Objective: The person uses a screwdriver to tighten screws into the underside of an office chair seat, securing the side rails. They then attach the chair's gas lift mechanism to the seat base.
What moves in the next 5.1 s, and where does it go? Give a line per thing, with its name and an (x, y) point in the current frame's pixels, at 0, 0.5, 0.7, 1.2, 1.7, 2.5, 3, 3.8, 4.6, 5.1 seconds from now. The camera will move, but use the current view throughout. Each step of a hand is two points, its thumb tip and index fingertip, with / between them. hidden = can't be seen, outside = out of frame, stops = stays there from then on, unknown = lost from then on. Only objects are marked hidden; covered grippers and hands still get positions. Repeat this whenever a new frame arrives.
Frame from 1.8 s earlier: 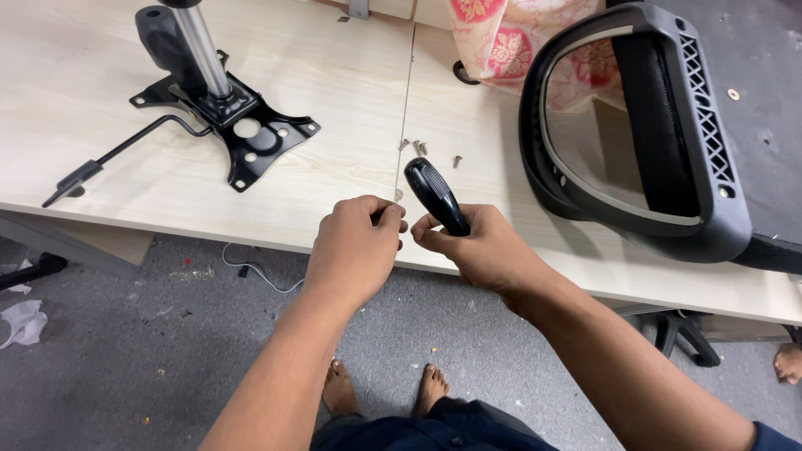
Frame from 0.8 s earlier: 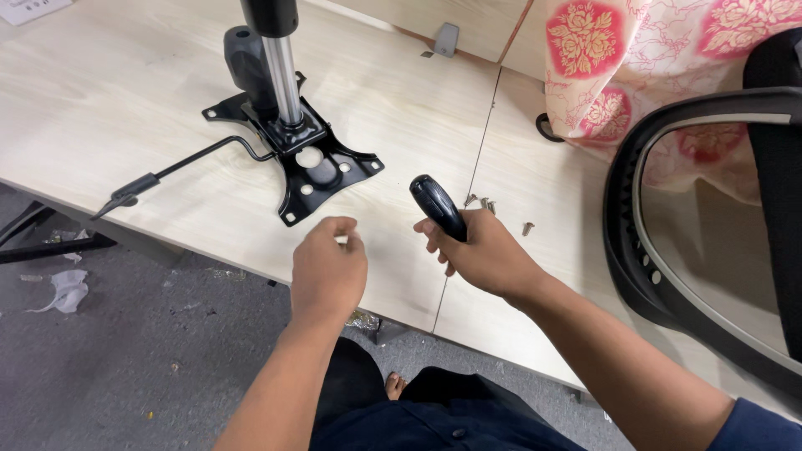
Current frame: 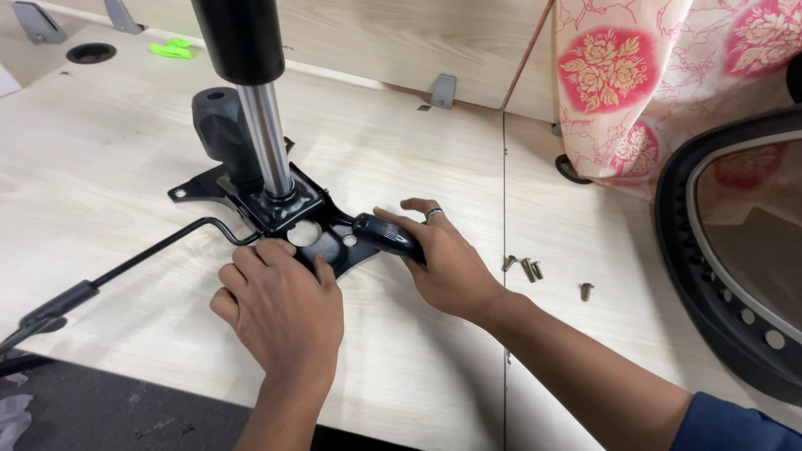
black-handled screwdriver: (399, 241) (375, 242) (373, 244) (374, 248) (379, 248) (388, 249) (400, 266) (418, 294) (419, 305) (421, 307)
chair gas lift with black mounting plate and lever: (281, 194) (278, 193) (282, 200) (303, 205) (316, 213) (332, 218) (341, 231) (360, 243) (358, 224) (358, 229)
left hand: (323, 268)/(284, 261) (284, 257)/(256, 255) (282, 256)/(256, 255) (287, 260)/(274, 259) (303, 271)/(299, 266) (313, 278)/(313, 277) (317, 301)/(317, 298) (349, 226)/(298, 227) (447, 0)/(400, 54) (429, 46)/(390, 87)
right hand: (399, 253)/(377, 212) (391, 246)/(368, 202) (391, 253)/(371, 217) (384, 260)/(365, 233) (399, 258)/(386, 245) (393, 268)/(399, 280) (411, 286)/(417, 306) (432, 315)/(435, 340) (430, 330)/(432, 353) (420, 329)/(443, 359)

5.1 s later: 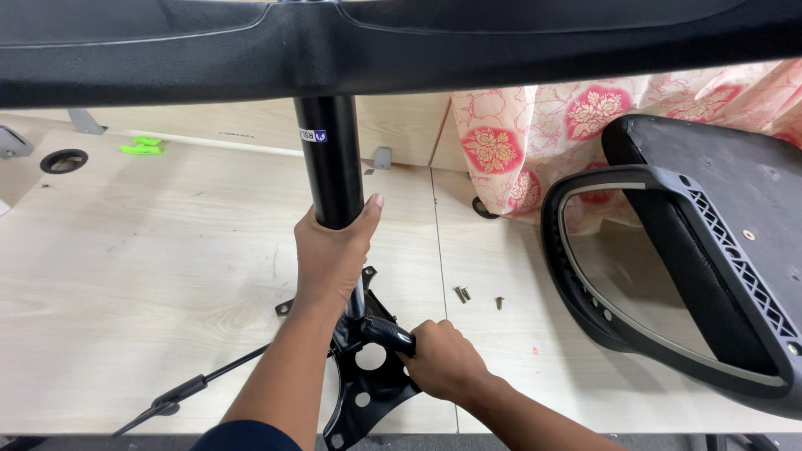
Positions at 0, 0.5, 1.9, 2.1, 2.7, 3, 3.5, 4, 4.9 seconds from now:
black-handled screwdriver: (397, 338) (407, 350) (539, 338) (577, 328) (617, 281) (650, 263) (733, 238) (788, 248) (800, 245)
chair gas lift with black mounting plate and lever: (356, 309) (361, 325) (507, 325) (552, 314) (599, 253) (639, 230) (729, 204) outside outside
left hand: (382, 198)/(363, 224) (379, 218)/(364, 229) (554, 180)/(529, 192) (617, 169)/(591, 175) (705, 102)/(679, 120) (754, 78)/(746, 76) outside outside outside
right hand: (399, 354)/(417, 371) (413, 366)/(425, 385) (555, 354)/(560, 358) (593, 342)/(596, 351) (630, 296)/(628, 300) (660, 277)/(661, 284) (738, 249)/(743, 262) (795, 262)/(797, 273) outside

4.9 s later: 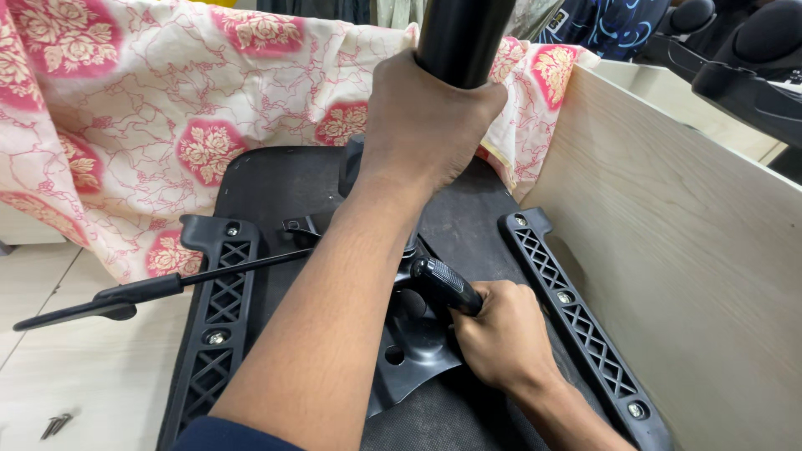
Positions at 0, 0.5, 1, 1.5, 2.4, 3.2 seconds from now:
black-handled screwdriver: (456, 289) (457, 268) (456, 266) (474, 271) (471, 295) (524, 324)
chair gas lift with black mounting plate and lever: (407, 244) (416, 231) (418, 224) (413, 224) (404, 232) (387, 243)
left hand: (491, 89)/(467, 103) (492, 92)/(470, 106) (489, 88)/(471, 104) (487, 81)/(463, 78) (356, 235)/(337, 226) (324, 366)/(317, 363)
right hand: (458, 302)/(466, 322) (457, 276)/(454, 257) (455, 279)/(464, 290) (473, 282)/(475, 291) (478, 311)/(472, 286) (497, 342)/(485, 336)

